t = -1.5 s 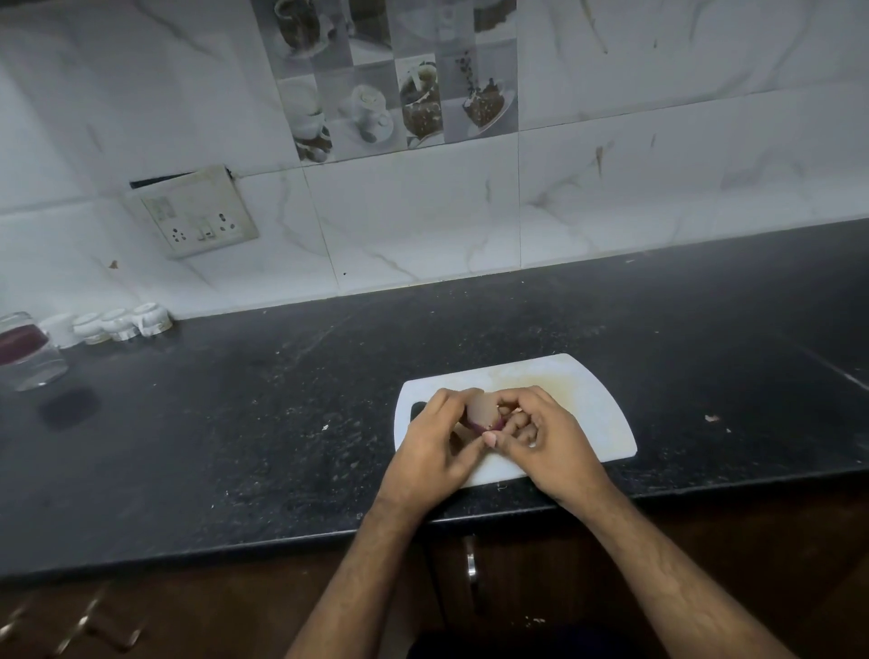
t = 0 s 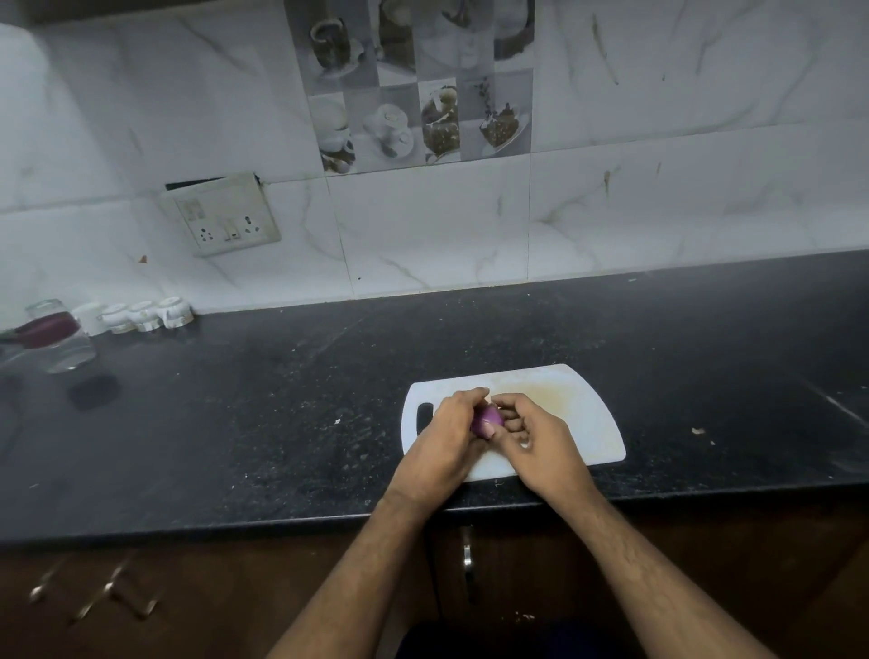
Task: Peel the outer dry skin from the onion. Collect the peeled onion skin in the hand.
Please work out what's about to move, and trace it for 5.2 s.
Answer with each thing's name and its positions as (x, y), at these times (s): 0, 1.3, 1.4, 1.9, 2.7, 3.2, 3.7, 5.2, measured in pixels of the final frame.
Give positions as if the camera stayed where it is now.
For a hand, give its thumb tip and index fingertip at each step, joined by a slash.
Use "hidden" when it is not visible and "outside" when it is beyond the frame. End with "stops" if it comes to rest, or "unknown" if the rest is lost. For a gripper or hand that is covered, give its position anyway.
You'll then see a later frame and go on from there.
small red onion: (487, 420) (569, 414) (570, 414) (568, 425) (571, 401) stops
pile of onion skins: hidden (486, 417) (486, 417) (486, 417) (486, 417) (490, 415) (496, 413) (506, 424)
left hand: (488, 434)/(482, 390) (559, 420)/(557, 391) (556, 417)/(555, 389) (550, 425)/(556, 402) (546, 426)/(543, 399) (531, 433)/(532, 399) (506, 430)/(459, 396) (500, 418)/(459, 380)
right hand: (484, 427)/(490, 401) (595, 418)/(584, 395) (583, 419)/(575, 397) (569, 437)/(577, 406) (568, 417)/(590, 372) (561, 430)/(567, 399) (534, 427)/(521, 381) (532, 437)/(521, 384)

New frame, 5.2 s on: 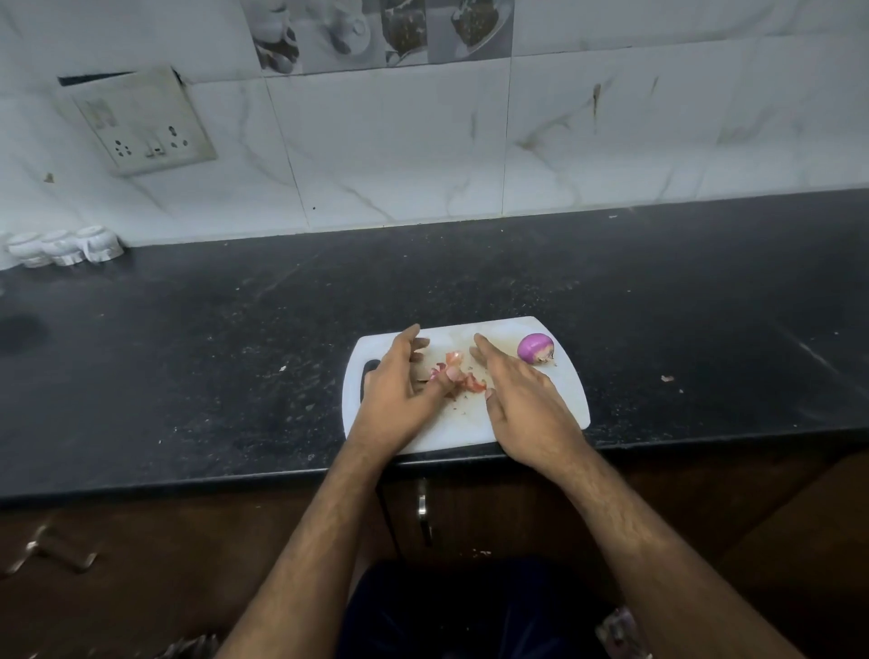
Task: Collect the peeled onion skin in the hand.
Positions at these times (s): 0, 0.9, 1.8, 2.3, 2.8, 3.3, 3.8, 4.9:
small red onion: (536, 349) (536, 349) (536, 349) (536, 349) (530, 342) (527, 333) (478, 349) (455, 350)
left hand: (459, 366)/(418, 323) (451, 396)/(436, 332) (413, 382)/(420, 326) (419, 372)/(427, 327) (459, 352)/(452, 334) (459, 343)/(455, 327) (492, 380)/(471, 328) (460, 347)/(462, 330)
right hand: (494, 386)/(485, 328) (489, 393)/(476, 337) (494, 390)/(484, 338) (503, 384)/(490, 348) (516, 373)/(526, 329) (517, 350)/(519, 328) (477, 345)/(483, 334) (476, 356)/(468, 352)

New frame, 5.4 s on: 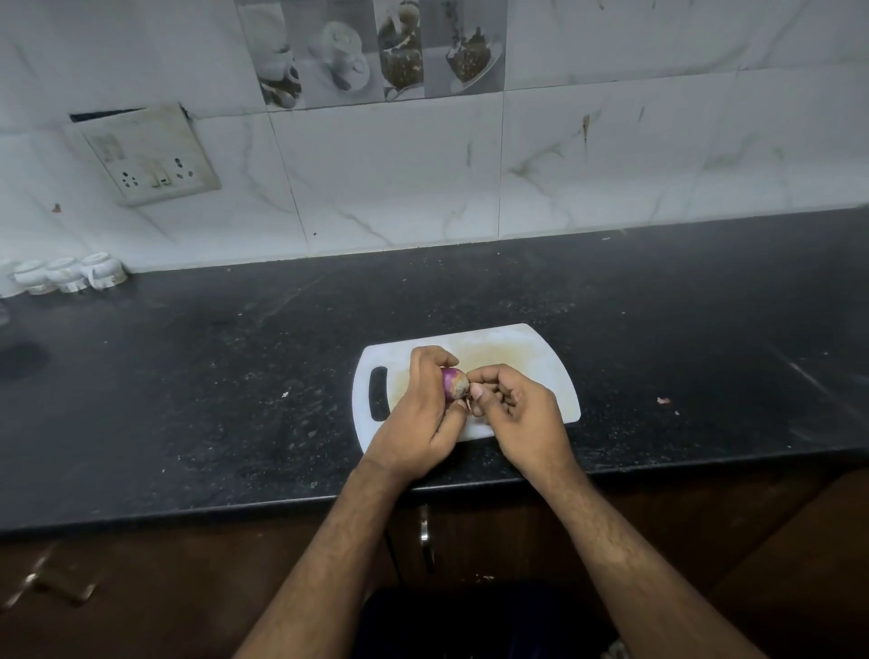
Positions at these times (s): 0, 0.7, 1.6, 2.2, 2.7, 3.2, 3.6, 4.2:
left hand: (456, 396)/(453, 365) (459, 397)/(466, 360) (458, 400)/(458, 377) (461, 398)/(469, 366) (458, 398)/(470, 367) (454, 401)/(464, 383) (451, 398)/(457, 369) (456, 398)/(466, 374)
right hand: (476, 388)/(466, 380) (473, 393)/(465, 379) (466, 398)/(463, 398) (471, 390)/(468, 392) (472, 393)/(468, 385) (470, 395)/(474, 398) (482, 378)/(477, 392) (468, 400)/(464, 395)

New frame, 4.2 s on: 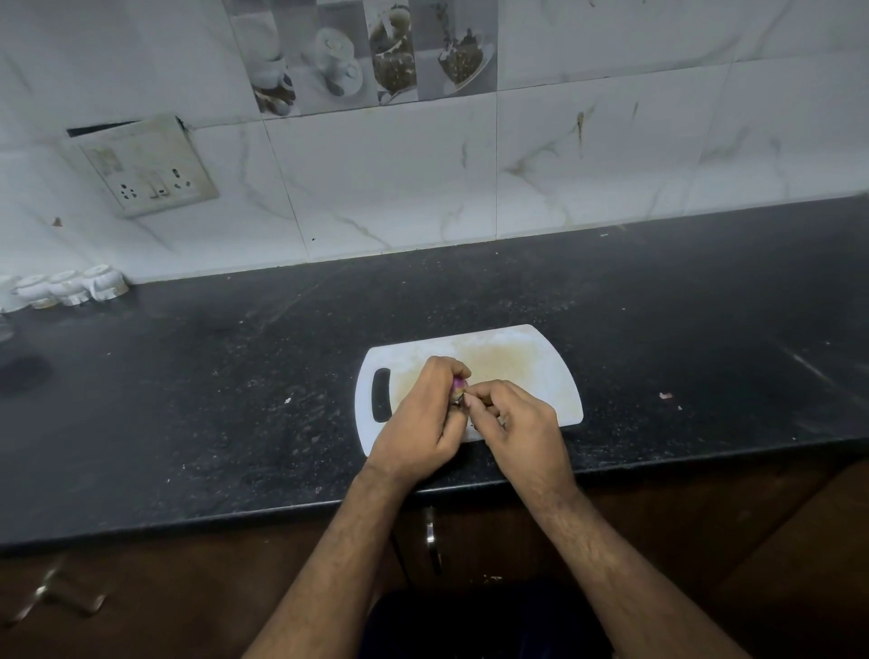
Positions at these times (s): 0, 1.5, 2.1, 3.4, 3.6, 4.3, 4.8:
left hand: (458, 399)/(467, 375) (464, 397)/(461, 366) (462, 396)/(462, 372) (472, 395)/(465, 364) (472, 397)/(466, 368) (474, 401)/(472, 395) (478, 389)/(475, 357)
right hand: (469, 401)/(466, 395) (482, 384)/(472, 375) (474, 394)/(472, 391) (475, 382)/(468, 382) (478, 385)/(470, 386) (485, 392)/(483, 400) (488, 383)/(486, 390)

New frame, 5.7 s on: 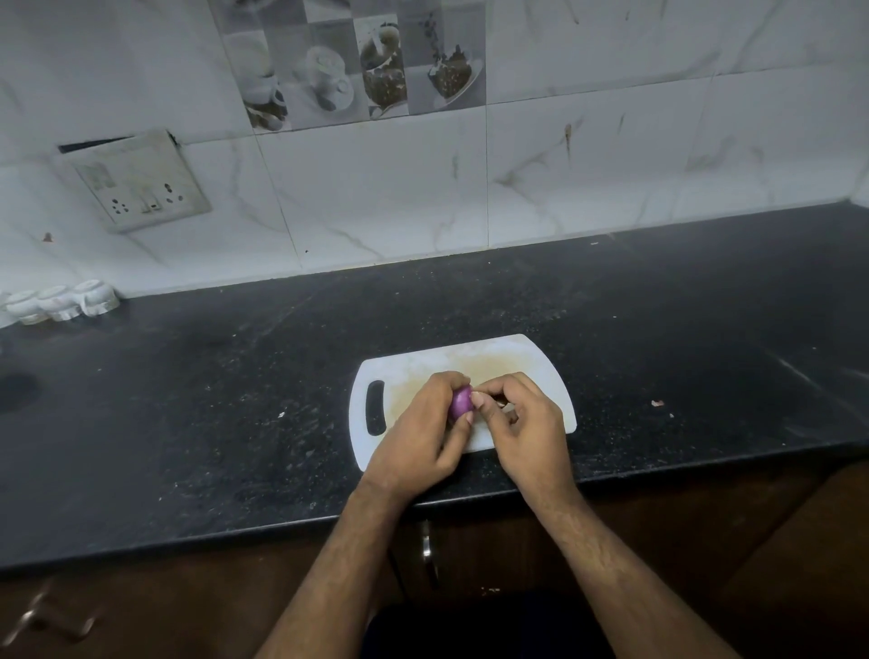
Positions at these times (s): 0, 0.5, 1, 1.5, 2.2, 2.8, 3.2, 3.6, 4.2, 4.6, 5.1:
left hand: (470, 409)/(469, 381) (470, 415)/(470, 395) (465, 409)/(464, 382) (467, 418)/(468, 384) (456, 426)/(467, 384) (461, 416)/(467, 385) stops
right hand: (477, 394)/(475, 395) (503, 379)/(499, 386) (475, 388)/(473, 388) (520, 377)/(509, 383) (474, 402)/(465, 396) (477, 400)/(470, 399) (476, 403)/(479, 409) (478, 400)/(466, 394) (475, 408)/(472, 405) (479, 399)/(470, 390) (473, 407)/(471, 401)

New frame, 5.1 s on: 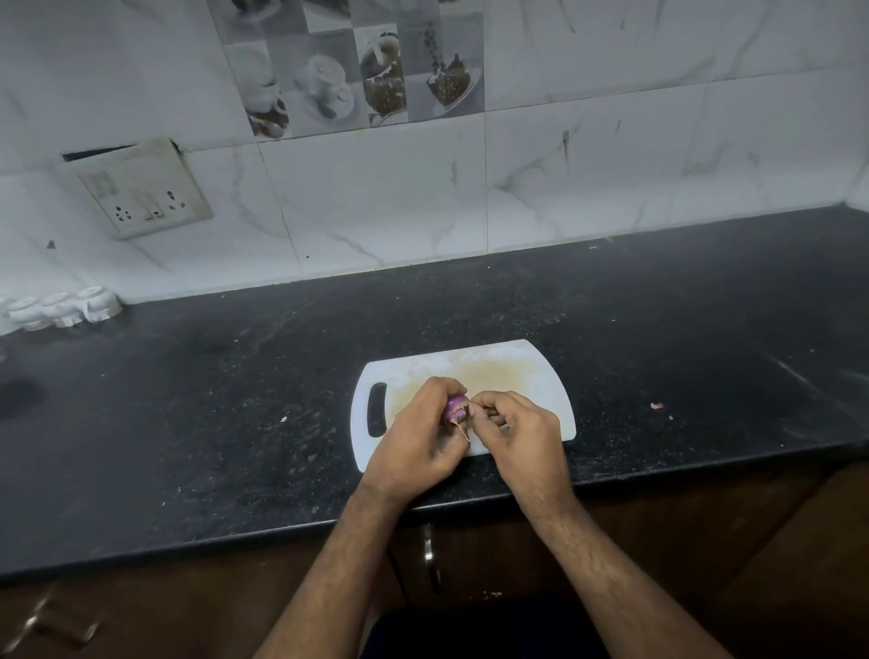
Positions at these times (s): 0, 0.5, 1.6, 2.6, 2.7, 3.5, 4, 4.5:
left hand: (464, 422)/(465, 394) (468, 422)/(461, 389) (467, 435)/(474, 396) (459, 418)/(447, 390) (451, 419)/(443, 386) (474, 405)/(466, 375) (490, 426)/(474, 400) (476, 423)/(472, 397)
right hand: (474, 410)/(472, 405) (480, 406)/(478, 408) (483, 396)/(480, 408) (487, 403)/(482, 407) (491, 403)/(479, 389) (483, 393)/(479, 410) (498, 387)/(493, 399) (510, 394)/(497, 382)

